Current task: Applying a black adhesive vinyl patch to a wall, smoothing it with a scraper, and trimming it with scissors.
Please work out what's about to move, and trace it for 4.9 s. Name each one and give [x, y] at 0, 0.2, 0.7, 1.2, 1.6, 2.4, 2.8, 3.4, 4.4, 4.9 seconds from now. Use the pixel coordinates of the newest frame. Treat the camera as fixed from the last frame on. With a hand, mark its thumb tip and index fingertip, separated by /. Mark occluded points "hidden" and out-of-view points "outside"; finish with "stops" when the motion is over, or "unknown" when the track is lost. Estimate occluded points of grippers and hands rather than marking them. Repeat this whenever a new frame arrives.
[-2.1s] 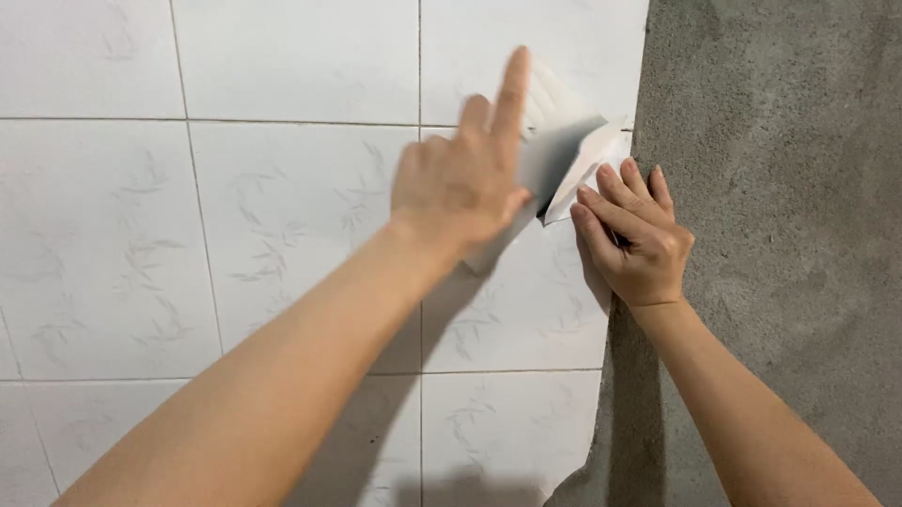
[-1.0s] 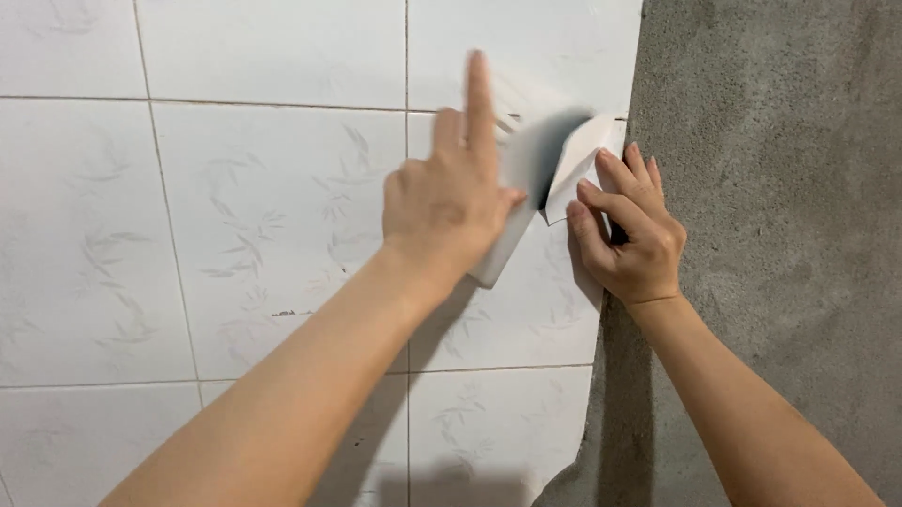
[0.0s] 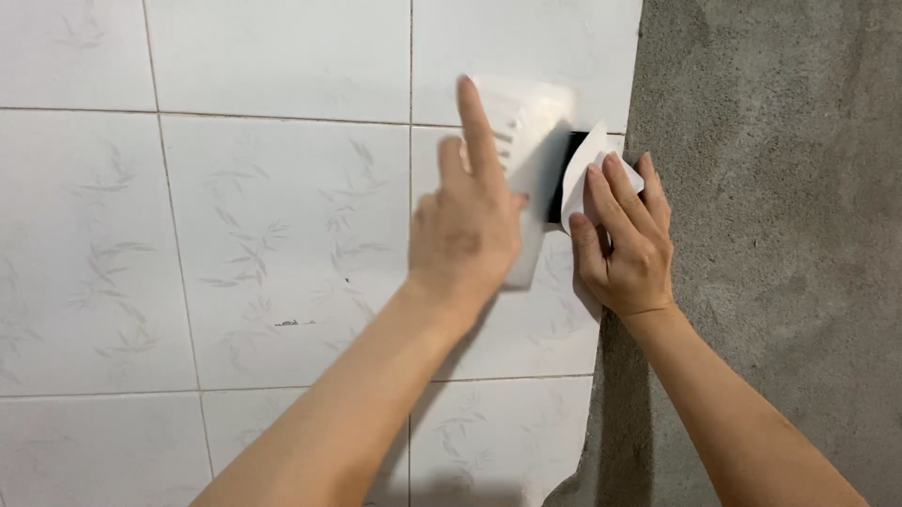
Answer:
white plastic scraper: [517, 176] [515, 171] [500, 169] [484, 167] [513, 190] [513, 156] [542, 200] [537, 170] [538, 205] [547, 184]
white backing paper: [596, 173] [596, 173] [601, 182] [604, 186] [605, 187] [612, 174] [606, 174] [605, 179] [615, 170] [628, 176]
left hand: [515, 180]/[464, 76] [509, 179]/[456, 79] [496, 186]/[450, 132] [474, 192]/[430, 109] [503, 209]/[460, 135] [514, 170]/[459, 100] [536, 213]/[490, 148] [542, 187]/[493, 130] [546, 220]/[489, 161] [553, 194]/[499, 140]
right hand: [577, 212]/[590, 172] [583, 214]/[592, 167] [600, 210]/[587, 177] [561, 224]/[593, 176] [557, 223]/[595, 177] [572, 218]/[585, 174] [564, 226]/[590, 170] stops

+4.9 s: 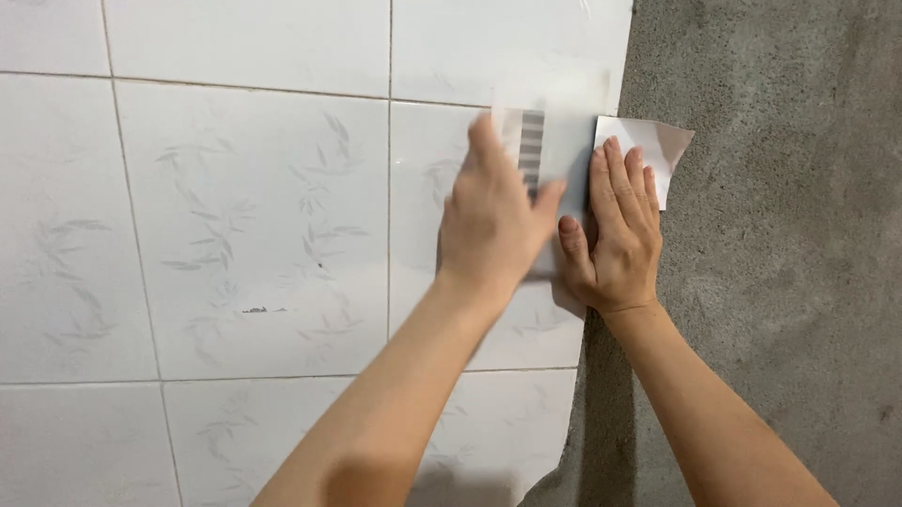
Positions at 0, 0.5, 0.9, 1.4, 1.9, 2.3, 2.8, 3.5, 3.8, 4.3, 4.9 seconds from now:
white plastic scraper: [548, 169] [558, 132] [480, 139] [489, 136] [287, 157] [297, 166] [493, 114] [524, 182] [522, 169] stops
white backing paper: [637, 162] [644, 161] [652, 163] [662, 168] [663, 218] hidden hidden hidden hidden hidden hidden
left hand: [555, 181]/[496, 120] [559, 138]/[497, 72] [484, 149]/[415, 82] [492, 151]/[421, 74] [304, 177]/[199, 143] [312, 183]/[212, 145] [462, 112]/[522, 60] [539, 201]/[579, 159] [537, 185]/[573, 140] [535, 179]/[554, 149] [531, 195]/[550, 151]
right hand: [562, 211]/[599, 151] [575, 211]/[606, 151] [594, 200]/[627, 146] [605, 197]/[633, 140] [508, 226]/[544, 140] [508, 158]/[595, 94] [636, 205]/[676, 126] [589, 263]/[582, 165] [601, 240]/[580, 137] [598, 228]/[572, 159] [593, 232]/[565, 137]

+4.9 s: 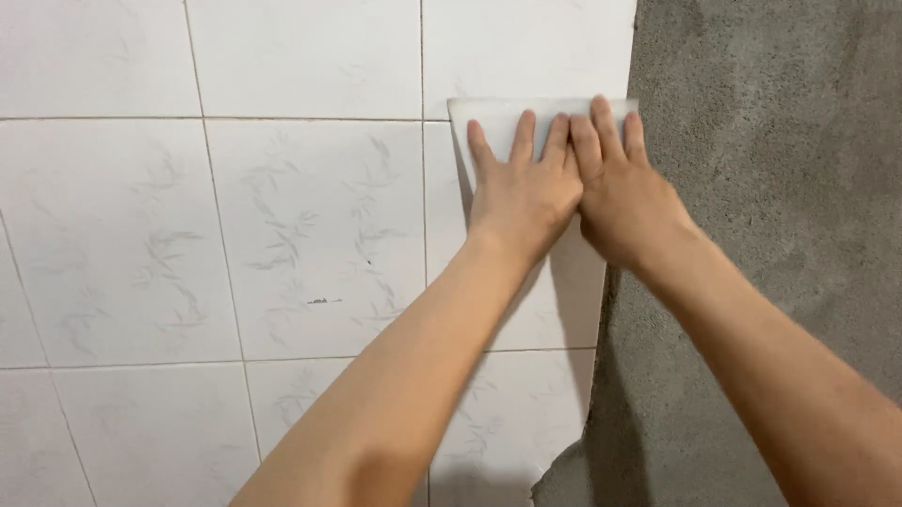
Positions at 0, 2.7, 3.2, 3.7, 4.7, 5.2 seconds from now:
white plastic scraper: [543, 152] hidden [511, 493] [448, 261] stops
right hand: [612, 208]/[584, 119] [594, 145]/[610, 125] [606, 136]/[595, 132] [587, 140]/[589, 123] [597, 129]/[596, 118] [598, 127]/[603, 133]

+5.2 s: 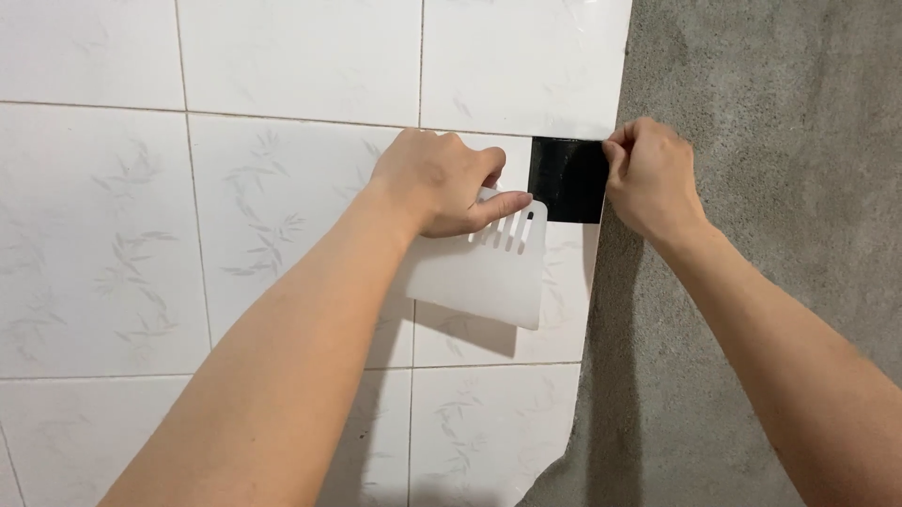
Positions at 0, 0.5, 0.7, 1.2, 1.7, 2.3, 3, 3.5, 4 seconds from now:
white plastic scraper: [479, 259] [502, 242] [490, 253] [520, 261] [518, 352] outside outside outside outside
black square vinyl patch: [568, 180] [568, 180] [568, 180] [576, 198] [564, 255] outside outside outside outside
left hand: [526, 194]/[478, 187] [511, 152]/[514, 134] [498, 155]/[514, 130] [556, 160]/[561, 155] [514, 263]/[518, 262] outside/[424, 491] outside outside outside
right hand: [610, 148]/[613, 154] [596, 158]/[597, 141] [605, 151]/[603, 137] [603, 192]/[592, 197] [570, 304]/[584, 222] [507, 495]/[483, 478] outside outside outside

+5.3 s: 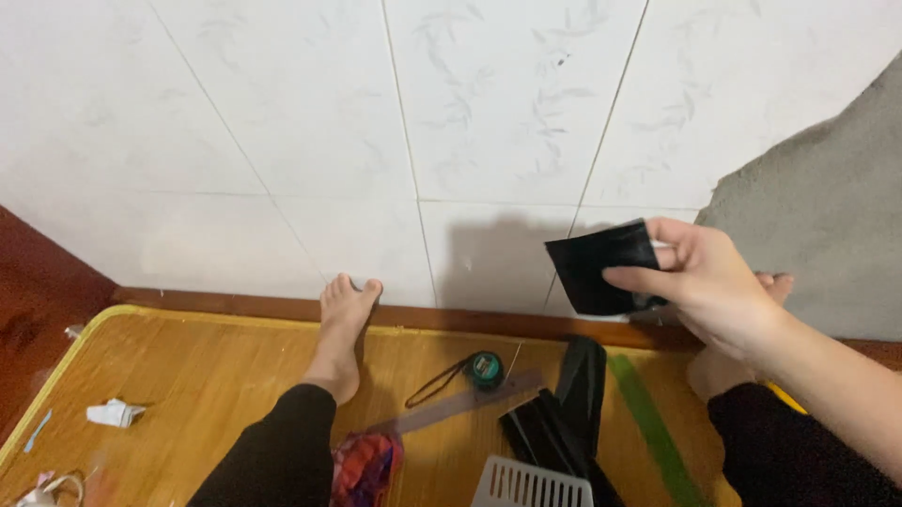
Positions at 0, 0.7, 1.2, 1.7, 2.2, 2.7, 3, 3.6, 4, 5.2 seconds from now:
black square vinyl patch: [606, 269] [665, 257] [671, 260] [652, 248] [697, 225] [708, 220] [715, 210] [700, 214] [724, 79] [637, 175]
scissors: hidden hidden hidden hidden hidden hidden hidden hidden [534, 294] [556, 215]
left hand: [370, 283]/[360, 292] [364, 297]/[353, 318] [364, 296]/[353, 316] [364, 296]/[354, 318] [362, 293]/[351, 309] [368, 292]/[349, 306] [368, 295]/[352, 310] [365, 292]/[351, 310] [550, 329]/[560, 296] [580, 215]/[577, 176]
right hand: [621, 280]/[607, 250] [671, 269]/[660, 213] [687, 268]/[666, 240] [661, 268]/[651, 228] [683, 238]/[688, 217] [701, 231]/[698, 213] [727, 216]/[723, 200] [693, 226]/[703, 205] [690, 108]/[707, 72] [729, 129]/[624, 137]

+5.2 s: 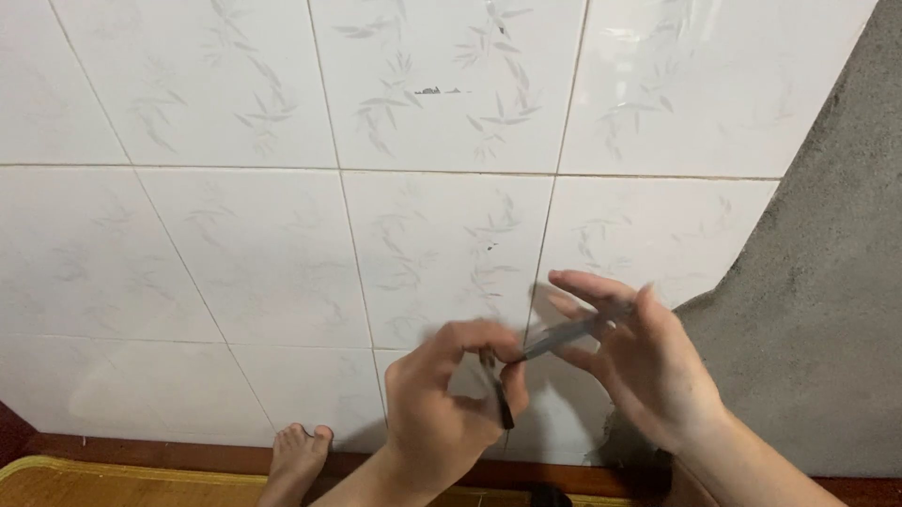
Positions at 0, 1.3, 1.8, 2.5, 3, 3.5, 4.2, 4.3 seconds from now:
black square vinyl patch: [568, 332] [568, 362] [569, 347] [574, 340] [592, 325] stops
scissors: [493, 380] [450, 334] [456, 334] [461, 345] [514, 408] [514, 396] [509, 391] [510, 388]
left hand: [518, 375]/[508, 345] [509, 368]/[493, 338] [514, 371]/[497, 337] [516, 383]/[503, 351] [528, 457]/[522, 406] [533, 442]/[521, 397] [534, 432]/[522, 385] [530, 430]/[523, 386]
right hand: [642, 291]/[558, 284] [583, 357]/[557, 329] [570, 350]/[562, 334] [575, 345]/[568, 326] [593, 333]/[591, 312] stops

